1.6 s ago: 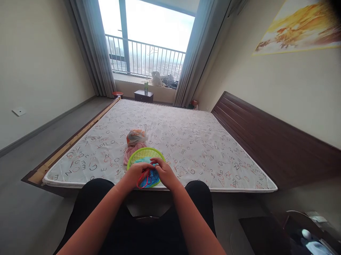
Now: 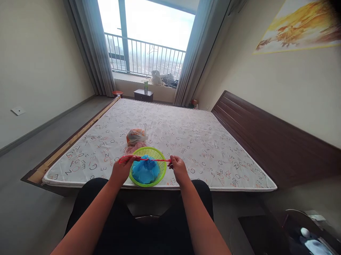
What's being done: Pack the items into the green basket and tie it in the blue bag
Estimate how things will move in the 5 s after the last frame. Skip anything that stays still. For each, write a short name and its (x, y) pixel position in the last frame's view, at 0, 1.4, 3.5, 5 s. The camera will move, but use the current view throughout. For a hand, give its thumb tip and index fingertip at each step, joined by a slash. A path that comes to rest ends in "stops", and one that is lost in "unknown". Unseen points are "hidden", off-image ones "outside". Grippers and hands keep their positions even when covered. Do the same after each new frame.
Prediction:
blue drawstring plastic bag: (145, 171) (141, 146) (121, 155) (121, 155)
green plastic basket: (148, 164) (152, 168) (151, 164) (165, 151)
left hand: (135, 157)/(139, 158) (110, 127)/(107, 127) (131, 177)/(131, 175) (130, 168)/(132, 168)
right hand: (170, 155)/(170, 162) (162, 168)/(160, 167) (165, 171)/(161, 166) (175, 168)/(172, 164)

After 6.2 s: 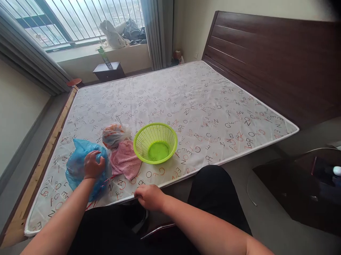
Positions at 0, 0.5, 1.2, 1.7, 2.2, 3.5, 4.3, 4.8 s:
white plastic bag with orange print: (116, 135) (116, 134) (100, 135) (127, 190) (133, 209) (127, 205) (134, 225) (131, 218)
left hand: (101, 157)/(99, 152) (122, 143)/(113, 137) (103, 151)/(103, 150) (111, 201)/(113, 198) (128, 208)/(133, 196) (103, 191)/(107, 192) unknown
right hand: (139, 198)/(135, 198) (137, 208)/(134, 208) (137, 213)/(136, 214) (140, 206)/(136, 203) unknown

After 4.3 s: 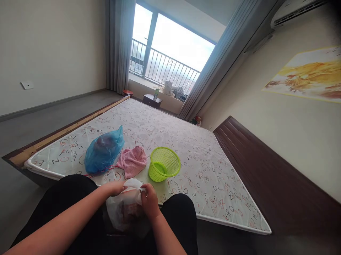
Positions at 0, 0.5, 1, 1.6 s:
white plastic bag with orange print: (125, 205) (123, 200) (126, 207) (123, 213)
right hand: (143, 192)/(140, 189) (138, 194)/(140, 186) (137, 201)/(136, 199) (136, 200)/(134, 198)

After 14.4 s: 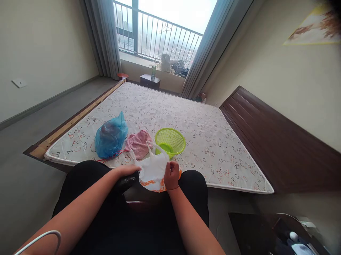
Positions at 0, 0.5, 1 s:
white plastic bag with orange print: (154, 171) (147, 157) (152, 160)

